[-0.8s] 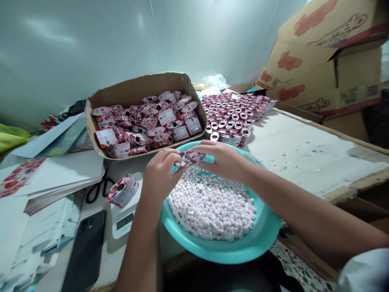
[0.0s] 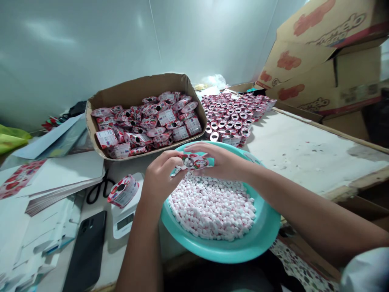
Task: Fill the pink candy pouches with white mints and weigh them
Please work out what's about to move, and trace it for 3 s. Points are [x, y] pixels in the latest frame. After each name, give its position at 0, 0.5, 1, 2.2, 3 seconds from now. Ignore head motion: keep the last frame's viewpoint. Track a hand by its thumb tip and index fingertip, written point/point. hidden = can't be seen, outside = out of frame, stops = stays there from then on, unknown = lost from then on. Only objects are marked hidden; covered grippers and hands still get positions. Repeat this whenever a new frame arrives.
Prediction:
pink candy pouch: [195, 162] [194, 153] [199, 161] [194, 157] [200, 161]
left hand: [185, 167]/[182, 167] [180, 167]/[179, 158] [175, 167]/[179, 162] [183, 166]/[182, 162] [156, 162]/[156, 160]
right hand: [192, 172]/[183, 154] [198, 159]/[187, 150] [197, 164]/[190, 158] [195, 163]/[193, 152] [198, 166]/[193, 157]

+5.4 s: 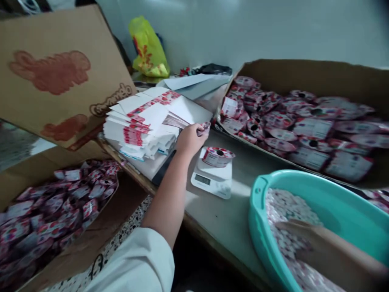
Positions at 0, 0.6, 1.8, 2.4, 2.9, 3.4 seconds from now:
pink candy pouch: [204, 129] [210, 135] [208, 140] stops
left hand: [205, 134]/[204, 131] [207, 139]/[206, 136] [205, 141]/[202, 137] stops
right hand: [281, 232]/[268, 225] [302, 218]/[292, 223] [309, 221]/[293, 217] [311, 218]/[297, 218] [310, 219]/[293, 215] [309, 221]/[292, 222]

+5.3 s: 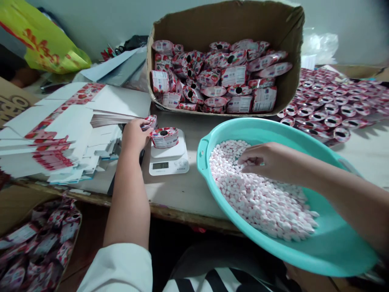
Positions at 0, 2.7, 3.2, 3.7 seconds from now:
pink candy pouch: [165, 137] [192, 108] [286, 155] [282, 170]
right hand: [242, 166]/[241, 167] [188, 123]/[182, 109] [285, 161]/[276, 144] [288, 167]/[275, 163]

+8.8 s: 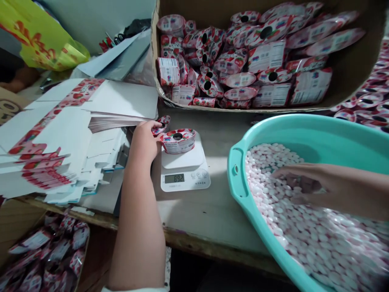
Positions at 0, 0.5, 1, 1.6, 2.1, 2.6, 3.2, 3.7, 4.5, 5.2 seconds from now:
pink candy pouch: [179, 141] [179, 141] [175, 139] [244, 108] [229, 126] [237, 136] [261, 154] [268, 154] [280, 154] [276, 156]
left hand: [161, 134]/[162, 125] [164, 129]/[164, 120] [180, 148]/[179, 127] [277, 118]/[317, 57] [240, 142]/[253, 111] [246, 143]/[266, 124] [275, 170]/[313, 143] [278, 167]/[314, 146] [311, 172]/[356, 142] [307, 172]/[339, 145]

